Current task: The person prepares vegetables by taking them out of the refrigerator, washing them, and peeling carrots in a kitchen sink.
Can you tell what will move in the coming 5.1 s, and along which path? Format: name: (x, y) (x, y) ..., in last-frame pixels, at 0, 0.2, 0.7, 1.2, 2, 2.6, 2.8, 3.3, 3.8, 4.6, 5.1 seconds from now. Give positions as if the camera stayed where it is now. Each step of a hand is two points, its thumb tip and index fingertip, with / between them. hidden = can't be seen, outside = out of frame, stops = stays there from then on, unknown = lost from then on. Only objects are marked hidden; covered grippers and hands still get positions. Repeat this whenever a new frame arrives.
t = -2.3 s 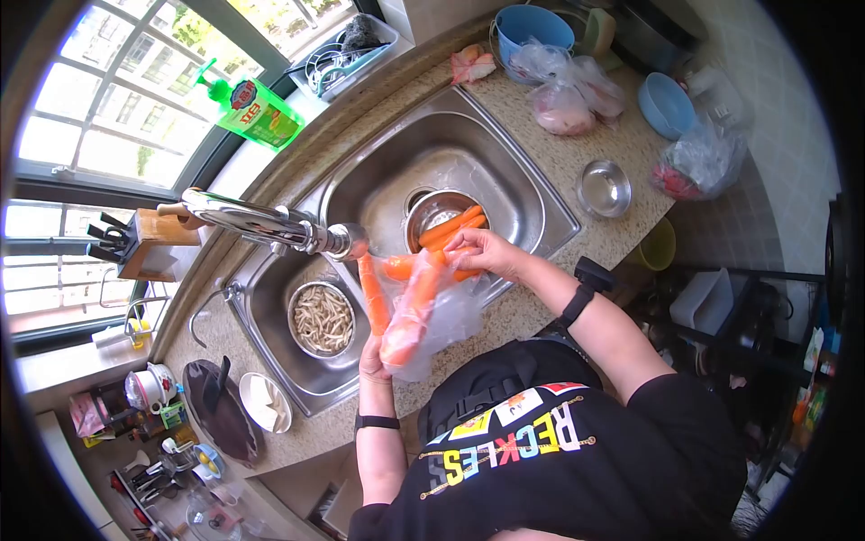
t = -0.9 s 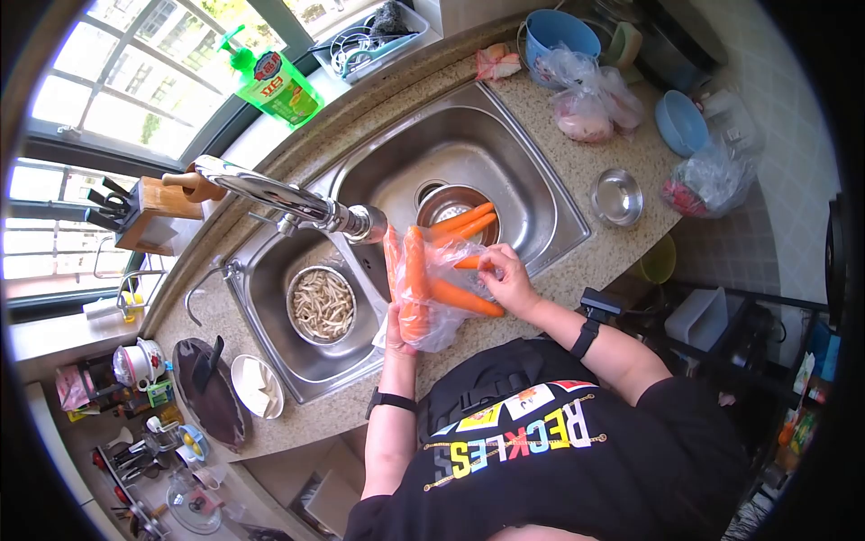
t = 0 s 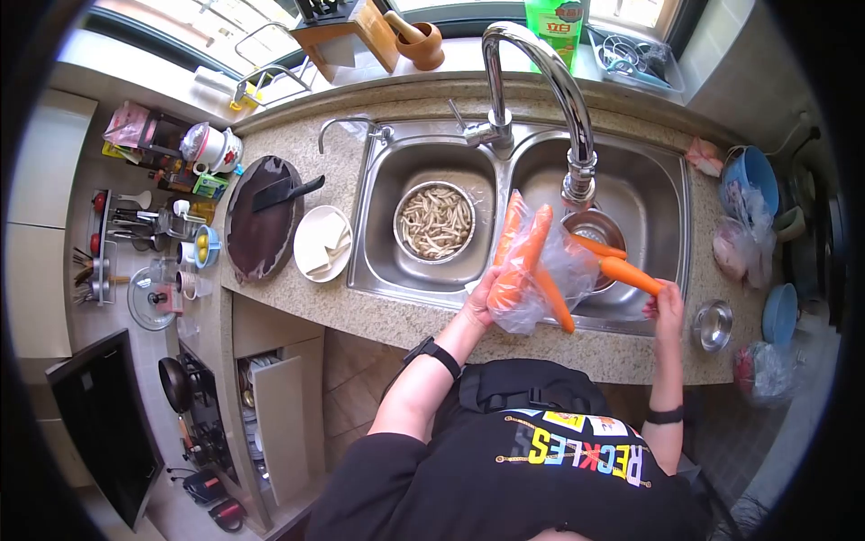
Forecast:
clear plastic bag of carrots: (530, 268) (533, 271) (539, 268) (507, 251) (540, 284) (523, 298) (518, 308) (520, 316) (532, 321) (498, 322) (522, 308)
carrot: (631, 276) (605, 267) (593, 263) stops
carrot: (553, 296) (556, 300) (557, 291) (597, 291) (619, 267) stops
left hand: (500, 260)/(521, 259) (500, 267)/(524, 256) (508, 263)/(531, 261) (465, 245)/(485, 236) (505, 272)/(529, 263) (497, 285)/(522, 281) (487, 295)/(510, 282) (484, 300)/(514, 283) (507, 304)/(535, 292) (465, 300)/(494, 290) (490, 295)/(516, 291)
right hand: (664, 282)/(656, 279) (622, 265)/(621, 260) (571, 318)/(573, 301) (628, 304)/(625, 297) (626, 282)/(619, 274) (548, 308)/(551, 288) (552, 316)/(555, 301) (563, 330)/(555, 318) (563, 328)/(584, 294) (526, 302)/(536, 268) (573, 287)/(567, 285)

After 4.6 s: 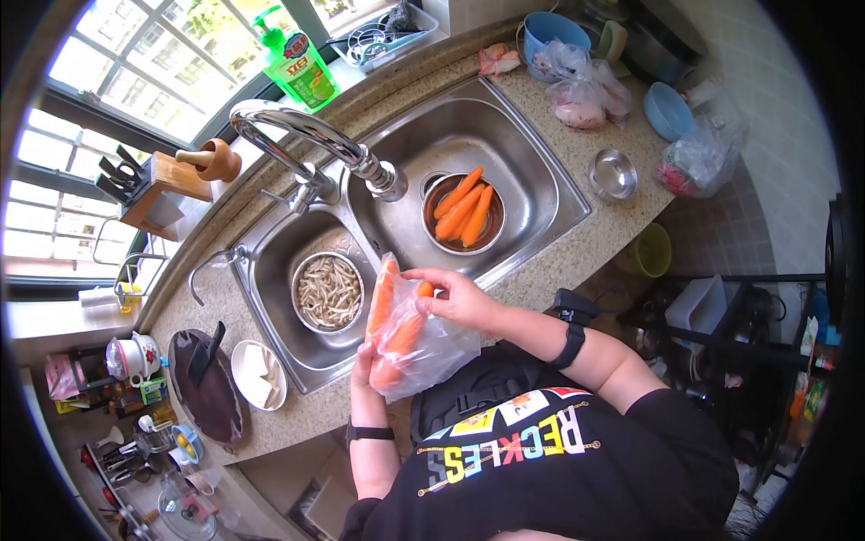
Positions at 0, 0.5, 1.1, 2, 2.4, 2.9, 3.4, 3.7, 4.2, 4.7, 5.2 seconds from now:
clear plastic bag of carrots: (412, 333) (425, 305) (434, 284) (475, 267) (445, 265) (447, 257) (450, 266) (433, 282) (386, 293) (407, 287) (408, 290)
left hand: (370, 338)/(395, 310) (388, 318)/(414, 297) (392, 292)/(423, 275) (435, 281)/(459, 266) (394, 287)/(418, 259) (405, 279)/(430, 256) (431, 295)/(446, 264) (438, 305)/(435, 286) (372, 334)/(351, 303) (390, 324)/(398, 287) (376, 327)/(396, 286)
right hand: (417, 301)/(404, 268) (446, 256)/(441, 260) (458, 241)/(452, 250) (495, 226)/(485, 196) (498, 249)/(501, 248) (501, 240)/(492, 236) (451, 269)/(446, 265) (424, 305)/(417, 285) (450, 321)/(441, 315) (452, 308)/(445, 287) (463, 315)/(454, 293)

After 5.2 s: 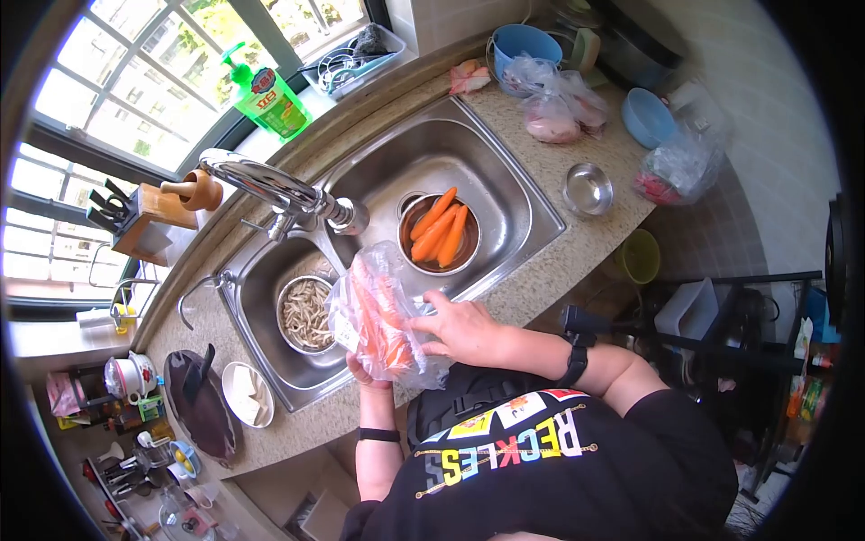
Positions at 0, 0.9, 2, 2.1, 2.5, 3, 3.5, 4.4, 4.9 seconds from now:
clear plastic bag of carrots: (380, 315) (406, 289) (668, 188) (672, 172) (620, 150) stops
light blue plastic water ladle: (650, 119) (650, 119) (650, 119) (650, 119) (650, 119) (650, 119) (647, 121) (669, 108) (661, 131)
plastic bag of red and green vegetables: (680, 169) (680, 169) (680, 169) (680, 169) (680, 169) (675, 170) (657, 182) (689, 171) (667, 109)
left hand: (347, 352)/(368, 312) (383, 339)/(394, 296) (579, 214)/(575, 201) (583, 209)/(580, 199) (582, 196)/(576, 187) (565, 198)/(559, 187) (556, 221)/(547, 210) (558, 231)/(551, 221) (565, 225)/(559, 216)
right hand: (425, 342)/(416, 321) (395, 361)/(414, 322) (680, 176)/(671, 156) (681, 159)/(680, 154) (642, 130)/(639, 124) (690, 120)/(690, 106) (679, 143)/(681, 138) (707, 130)/(712, 127) (701, 163)/(702, 155)

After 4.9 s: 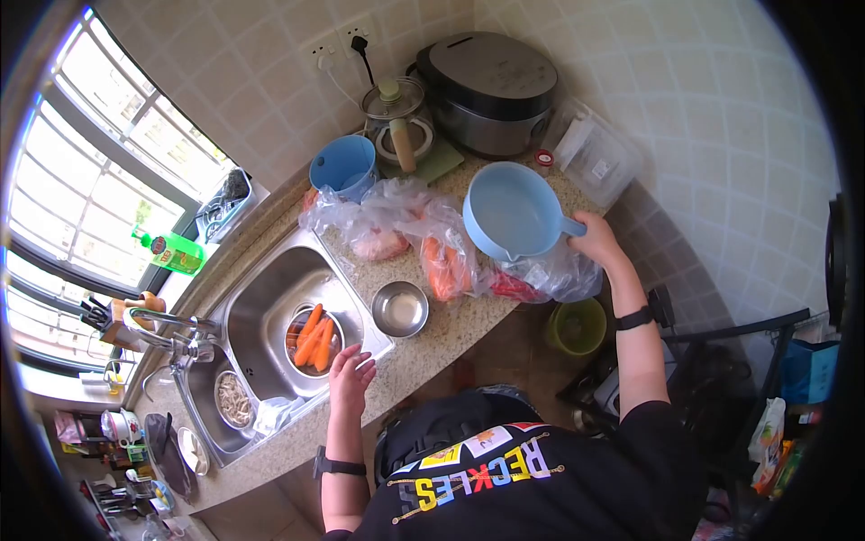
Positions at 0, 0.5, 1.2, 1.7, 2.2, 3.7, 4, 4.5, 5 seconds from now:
light blue plastic water ladle: (514, 211) (475, 147) (361, 356) (259, 372) (250, 350) (269, 367) (270, 344) (275, 361) (412, 318)
left hand: (355, 354)/(357, 344) (341, 367)/(341, 356) (205, 411)/(204, 403) (178, 356)/(179, 349) (176, 340)/(180, 337) (177, 335)/(180, 328) (197, 358)/(193, 352) (236, 388)/(233, 375) (270, 380)/(271, 369)
right hand: (571, 239)/(575, 227) (537, 159)/(540, 146) (410, 369)/(417, 353) (280, 405)/(292, 391) (264, 381)/(269, 369) (281, 390)/(292, 392) (291, 383)/(280, 396) (298, 394)/(303, 404) (428, 401)/(441, 396)

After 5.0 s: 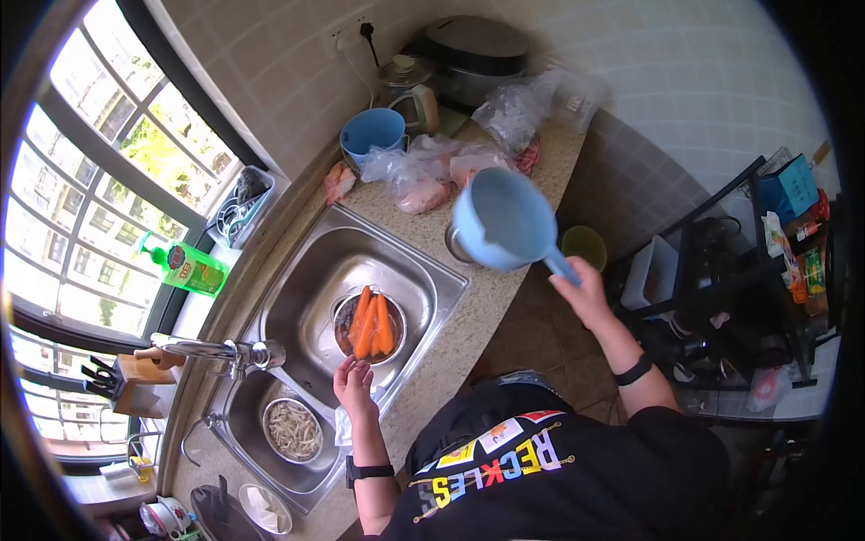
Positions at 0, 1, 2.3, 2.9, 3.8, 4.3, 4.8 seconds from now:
light blue plastic water ladle: (506, 219) (524, 183) stops
turquoise vegetable peeler: hidden hidden hidden hidden (378, 373) (379, 372) (364, 350)
left hand: (354, 365)/(350, 354) (393, 344)/(389, 334) (302, 461)/(297, 455) (287, 431)/(284, 425) (206, 374)/(206, 373) (210, 378)/(210, 375) (288, 334)/(289, 327)
right hand: (554, 275)/(559, 269) (543, 228)/(557, 210) (248, 213)/(245, 207) (240, 209)/(235, 208) (389, 373)/(386, 374) (390, 374)/(387, 373) (376, 347)/(373, 349)

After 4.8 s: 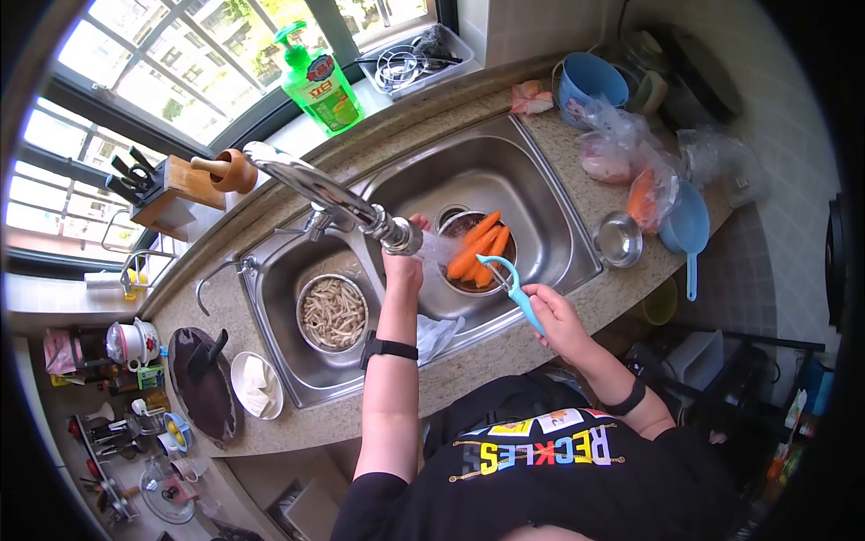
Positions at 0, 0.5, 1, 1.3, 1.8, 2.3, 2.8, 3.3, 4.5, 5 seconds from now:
thick carrot: (472, 253) (479, 248) (437, 223) (432, 247) (447, 283) (441, 267) (438, 257) (439, 256) (453, 272) (450, 266)
turquoise vegetable peeler: (515, 289) (570, 282) (537, 269) (502, 263) (499, 255) (461, 255) (472, 265) (500, 239) (504, 238) (467, 286)
left hand: (414, 220)/(418, 213) (477, 260)/(464, 245) (429, 228)/(445, 228) (419, 247)/(444, 247) (427, 286)/(454, 289) (421, 267)/(447, 273) (418, 257)/(444, 261) (416, 262)/(444, 262) (435, 273)/(456, 274) (432, 268)/(453, 270)
right hand: (534, 295)/(521, 293) (586, 286)/(574, 284) (553, 278)/(546, 272) (518, 278)/(515, 261) (511, 244)/(508, 237) (486, 269)/(477, 253) (496, 282)/(492, 262) (515, 245)/(514, 240) (514, 242)/(514, 234) (496, 289)/(488, 271)

